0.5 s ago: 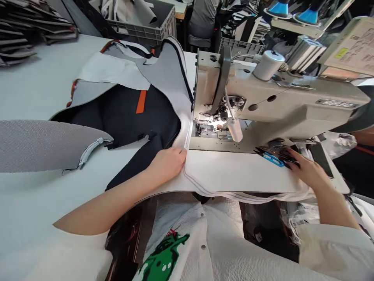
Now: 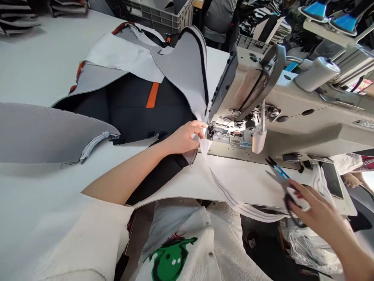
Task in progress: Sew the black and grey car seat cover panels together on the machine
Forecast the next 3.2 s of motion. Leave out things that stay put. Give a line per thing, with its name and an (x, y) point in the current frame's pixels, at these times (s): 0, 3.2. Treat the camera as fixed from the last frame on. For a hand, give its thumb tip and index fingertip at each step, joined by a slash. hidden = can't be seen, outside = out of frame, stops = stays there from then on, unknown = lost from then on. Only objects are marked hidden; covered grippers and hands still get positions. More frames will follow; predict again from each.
large black-handled scissors: (289, 197) (309, 184)
right hand: (277, 198)/(275, 181) (205, 175)/(196, 178)

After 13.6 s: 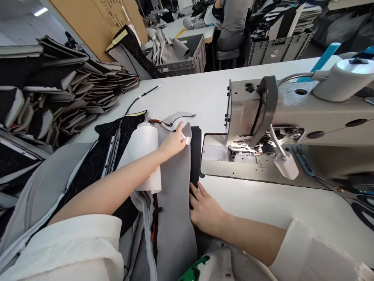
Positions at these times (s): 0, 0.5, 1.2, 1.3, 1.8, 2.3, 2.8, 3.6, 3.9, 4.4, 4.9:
grey and black car seat cover: (114, 183) (117, 181) (132, 187) (132, 186) (149, 185) (158, 188) (159, 186) (158, 191) (160, 192) (162, 190) (167, 189)
black fabric panel: (196, 160) (195, 160) (209, 184) (209, 180) (218, 196) (226, 192) (227, 193) (230, 192) (225, 204) (224, 203) (228, 196)
left hand: (181, 141)/(180, 123) (187, 135)/(185, 123) (203, 146)/(200, 131) (203, 146)/(204, 132) (221, 159)/(222, 150) (225, 165)/(228, 154) (232, 161)/(233, 156) (233, 158)/(233, 158) (235, 177)/(231, 166) (224, 190)/(230, 166) (231, 173)/(233, 154)
right hand: (188, 212)/(185, 205) (188, 208)/(184, 198) (198, 218)/(192, 204) (197, 216)/(192, 202) (204, 223)/(199, 207) (211, 224)/(206, 212) (215, 226)/(210, 214) (220, 225)/(216, 215) (214, 246)/(209, 234) (214, 258)/(208, 247) (221, 234)/(215, 224)

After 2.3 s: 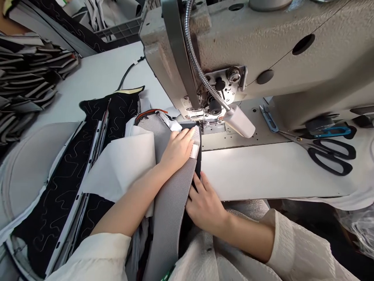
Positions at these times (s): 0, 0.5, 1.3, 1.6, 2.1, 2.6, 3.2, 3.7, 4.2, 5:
grey and black car seat cover: (108, 183) (110, 180) (114, 186) (113, 186) (115, 184) (123, 181) (119, 181) (118, 181) (110, 184) (110, 179)
black fabric panel: (197, 168) (198, 169) (201, 167) (199, 179) (198, 179) (201, 171) (202, 172) (201, 174) (200, 175) (193, 192)
left hand: (192, 141)/(194, 129) (198, 136)/(200, 131) (199, 132)/(201, 132) (203, 152)/(199, 141) (192, 166)/(198, 141) (198, 148)/(200, 128) (198, 162)/(201, 139) (200, 153)/(205, 141) (104, 199)/(101, 178) (184, 185)/(191, 152)
right hand: (184, 202)/(179, 192) (187, 202)/(182, 193) (193, 200)/(188, 192) (189, 219)/(184, 211) (189, 230)/(184, 222) (195, 207)/(190, 200) (198, 202)/(194, 195) (205, 182)/(201, 180) (176, 221)/(174, 229) (179, 229)/(167, 229)

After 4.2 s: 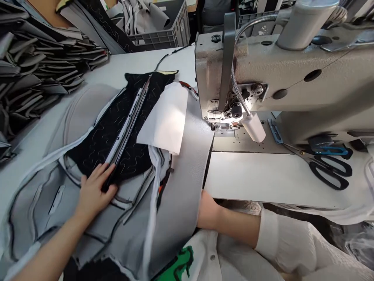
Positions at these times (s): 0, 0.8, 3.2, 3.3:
grey and black car seat cover: (123, 168) (131, 159) (136, 151) (137, 151)
black fabric panel: (207, 172) (200, 185) (192, 204) (193, 201)
left hand: (116, 180)/(117, 160) (192, 178)/(201, 149) (199, 181)/(204, 154) (191, 181)/(202, 156)
right hand: (181, 210)/(178, 217) (184, 216)/(173, 215) (169, 226)/(164, 227) (176, 230)/(167, 231)

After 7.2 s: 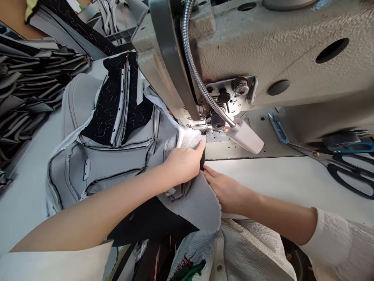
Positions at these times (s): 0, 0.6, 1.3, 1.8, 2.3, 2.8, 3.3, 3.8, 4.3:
grey and black car seat cover: (123, 148) (128, 141) (121, 148) (121, 141) (123, 145) (125, 138) (125, 138) (129, 137) (126, 143)
black fabric panel: (152, 222) (166, 209) (189, 210) (172, 238) (194, 230) (194, 217) (188, 210) (164, 221) (165, 228)
left hand: (193, 162)/(202, 141) (179, 160)/(193, 151) (182, 164)/(198, 148) (186, 161)/(199, 151) (183, 163)/(198, 151) (186, 158)/(197, 150) (189, 152)/(197, 145) (177, 149)/(192, 138) (194, 162)/(199, 144)
right hand: (201, 199)/(193, 191) (210, 161)/(202, 160) (222, 188)/(206, 192) (189, 212)/(177, 213) (208, 188)/(200, 188) (210, 183)/(196, 177) (201, 188)/(186, 183) (184, 192)/(168, 187) (191, 191)/(179, 189)

